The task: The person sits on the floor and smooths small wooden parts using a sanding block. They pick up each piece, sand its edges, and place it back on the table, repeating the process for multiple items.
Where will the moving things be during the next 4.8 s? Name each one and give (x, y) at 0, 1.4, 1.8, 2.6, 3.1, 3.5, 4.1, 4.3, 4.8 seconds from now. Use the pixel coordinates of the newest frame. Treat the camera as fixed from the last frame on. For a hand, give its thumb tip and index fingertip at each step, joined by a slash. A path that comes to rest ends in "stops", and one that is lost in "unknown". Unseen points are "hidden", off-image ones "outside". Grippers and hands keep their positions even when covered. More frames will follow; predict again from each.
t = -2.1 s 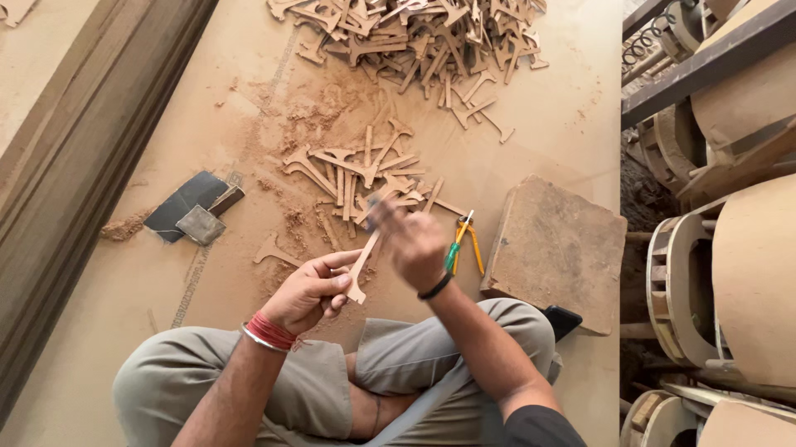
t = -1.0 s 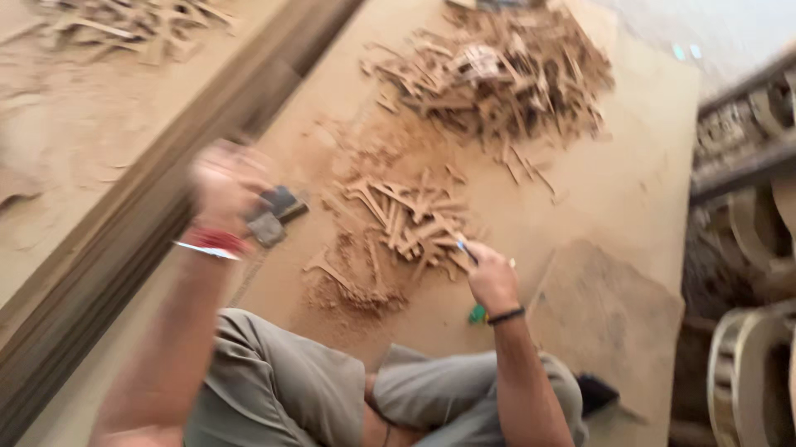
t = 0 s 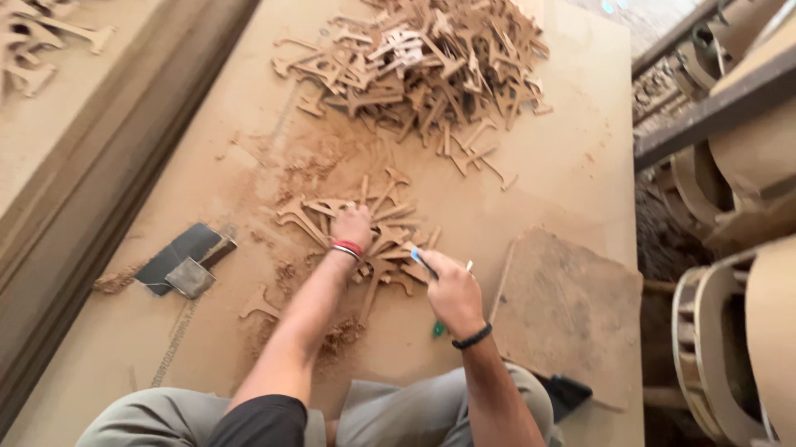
small blue sanding block: (423, 262) (393, 243) (352, 289) (336, 297) (371, 262) (360, 279) (389, 257) (346, 283) (395, 247)
T-shaped wooden piece: (347, 210) (355, 298) (339, 310) (354, 293) (347, 299) (358, 291) (356, 289) (361, 286) (358, 295)
left hand: (370, 212)/(367, 205) (332, 313)/(321, 312) (331, 320)/(328, 313) (324, 310)/(314, 312) (319, 312)/(312, 311) (314, 321)/(317, 294) (332, 313)/(326, 312) (331, 316)/(331, 317) (333, 316)/(334, 311)
right hand: (436, 271)/(421, 248) (391, 281)/(374, 249) (383, 304)/(359, 276) (360, 308)/(338, 283) (375, 288)/(361, 266) (370, 288)/(361, 275) (383, 292)/(369, 263) (368, 302)/(349, 277) (389, 281)/(374, 251)

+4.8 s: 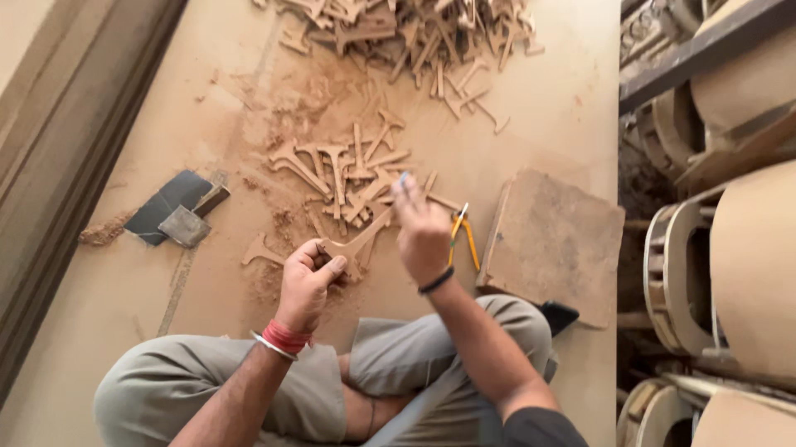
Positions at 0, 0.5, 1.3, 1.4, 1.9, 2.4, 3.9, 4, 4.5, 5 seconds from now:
small blue sanding block: (403, 185) (350, 233) (374, 200) (405, 182) (349, 233) (361, 212) (348, 231) (331, 268) (358, 219) (327, 260)
T-shaped wooden piece: (364, 236) (370, 225) (359, 233) (366, 228) (369, 224) (371, 262) (314, 249) (321, 249) (320, 251) (300, 246)
left hand: (340, 257)/(340, 252) (335, 257)/(341, 256) (338, 261)/(339, 247) (339, 261)/(342, 249) (334, 256)/(338, 247) (376, 299)/(381, 284) (320, 244)/(325, 242) (320, 248)/(325, 243) (320, 245)/(328, 247) (310, 248)/(308, 241)
right hand: (397, 220)/(383, 189) (381, 237)/(358, 221) (389, 228)/(369, 208) (401, 219)/(385, 192) (382, 240)/(357, 224) (391, 239)/(368, 219) (358, 266)/(341, 254) (351, 273)/(333, 265) (365, 250)/(352, 238) (345, 280)/(325, 265)

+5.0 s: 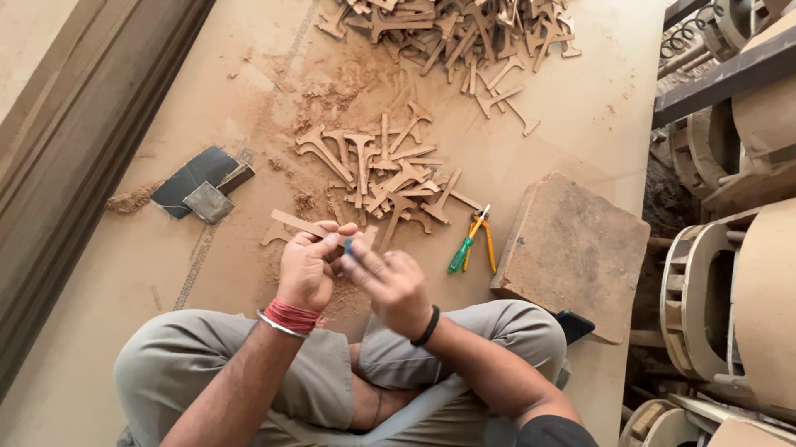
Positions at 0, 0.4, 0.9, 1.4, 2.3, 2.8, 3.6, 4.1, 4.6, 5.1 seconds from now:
small blue sanding block: (350, 248) (353, 258) (386, 218) (345, 256) (348, 259) (357, 245) (357, 235) (367, 218) (399, 190) (377, 210)
T-shaped wooden piece: (321, 232) (329, 238) (343, 242) (321, 230) (319, 230) (313, 226) (315, 228) (319, 227) stops
left hand: (331, 235)/(330, 228) (329, 240)/(331, 233) (344, 233)/(347, 228) (334, 235)/(333, 228) stops
right hand: (366, 271)/(348, 254) (370, 265)/(355, 255) (383, 248)/(378, 235) (371, 265)/(352, 253) (366, 266)/(351, 254) (373, 266)/(356, 255) (371, 256)/(356, 240) (386, 244)/(366, 223) (408, 219)/(395, 195) (382, 241)/(365, 227)

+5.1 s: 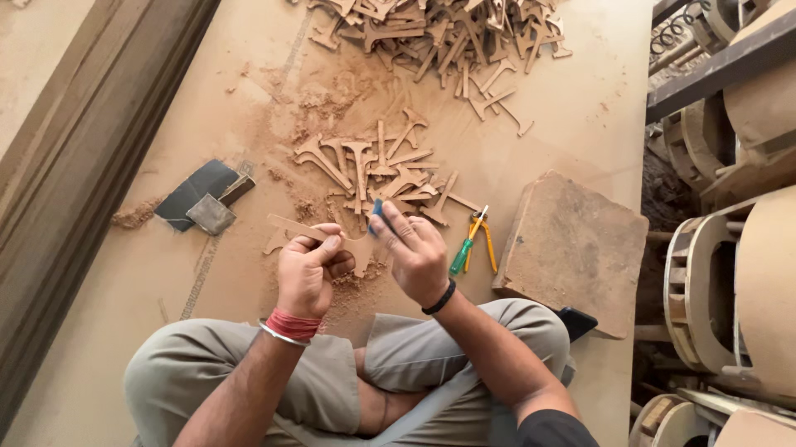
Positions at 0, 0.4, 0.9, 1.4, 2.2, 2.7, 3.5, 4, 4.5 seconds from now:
small blue sanding block: (376, 215) (394, 199) (354, 242) (364, 229) (421, 202) (437, 203) (437, 201) (372, 213) (399, 198)
T-shaped wooden piece: (325, 163) (325, 163) (325, 163) (325, 163) (325, 163) (327, 167) (357, 170) (358, 203) (373, 232)
left hand: (333, 236)/(334, 230) (333, 236)/(334, 228) (330, 240)/(328, 232) (334, 237)/(336, 226) (17, 61)/outside (321, 161)/(316, 150) (333, 136)/(330, 137) (368, 224)/(360, 216) (353, 247)/(347, 238)
right hand: (381, 245)/(364, 232) (404, 229)/(390, 204) (375, 263)/(353, 247) (378, 254)/(359, 239) (431, 218)/(421, 192) (443, 215)/(435, 190) (438, 206)/(431, 186) (391, 240)/(369, 217) (405, 227)/(387, 197)

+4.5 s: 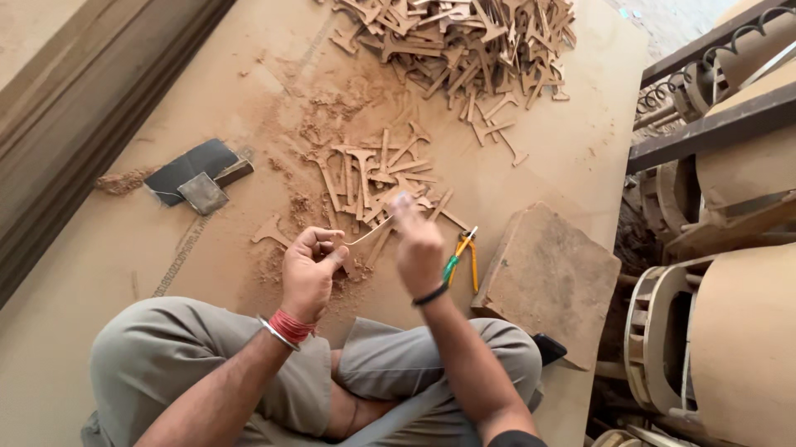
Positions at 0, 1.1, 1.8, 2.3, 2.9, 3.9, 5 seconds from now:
small blue sanding block: (400, 205) (363, 231) (391, 219) (361, 231) (402, 203) (428, 192) (433, 193)
T-shaped wooden piece: (368, 235) (386, 232) (374, 233) (367, 233) (371, 236) (375, 230) (382, 235)
left hand: (347, 246)/(342, 236) (343, 258)/(343, 228) (349, 248)/(346, 237) (332, 250)/(330, 244) (344, 255)/(337, 248) (336, 255)/(335, 250) (351, 263)/(349, 254)
right hand: (401, 234)/(389, 202) (375, 247)/(367, 226) (395, 244)/(387, 209) (369, 252)/(362, 221) (393, 242)/(385, 211) (420, 235)/(413, 208) (420, 235)/(413, 204)

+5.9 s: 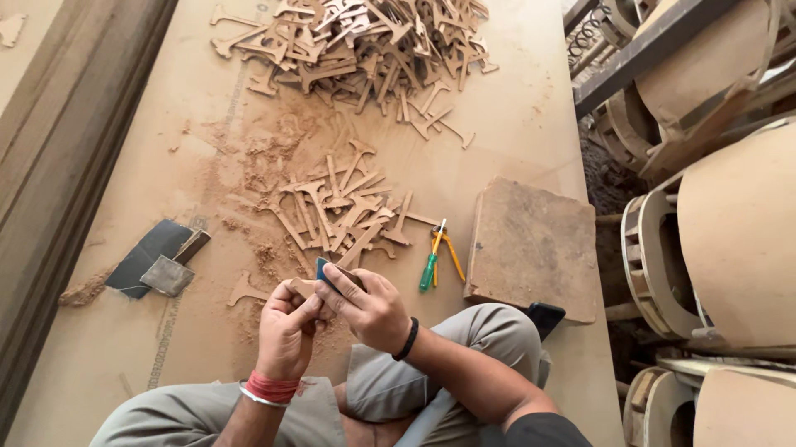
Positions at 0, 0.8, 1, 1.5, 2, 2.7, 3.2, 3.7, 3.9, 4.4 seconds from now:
small blue sanding block: (323, 269) (309, 282) (309, 272) (315, 269) (295, 304) (327, 250) (324, 260) (308, 280) (294, 303) (315, 265)
T-shaped wooden piece: (346, 258) (274, 260) (265, 257) (269, 264) (264, 265) (270, 269) stops
left hand: (314, 296)/(309, 291) (300, 281)/(304, 274) (294, 274)/(299, 262) (296, 272)/(295, 263) (289, 273)/(291, 265) (287, 276)/(294, 273) (294, 274)/(295, 270) (284, 277)/(291, 269) (282, 278)/(289, 268) (292, 277)/(297, 262)
right hand: (359, 273)/(331, 256) (338, 307)/(313, 291) (327, 307)/(306, 283) (332, 301)/(308, 285) (319, 315)/(297, 298) (345, 281)/(324, 257) (350, 276)/(332, 251) (328, 300)/(307, 278) (322, 309)/(298, 293) (333, 304)/(314, 282)

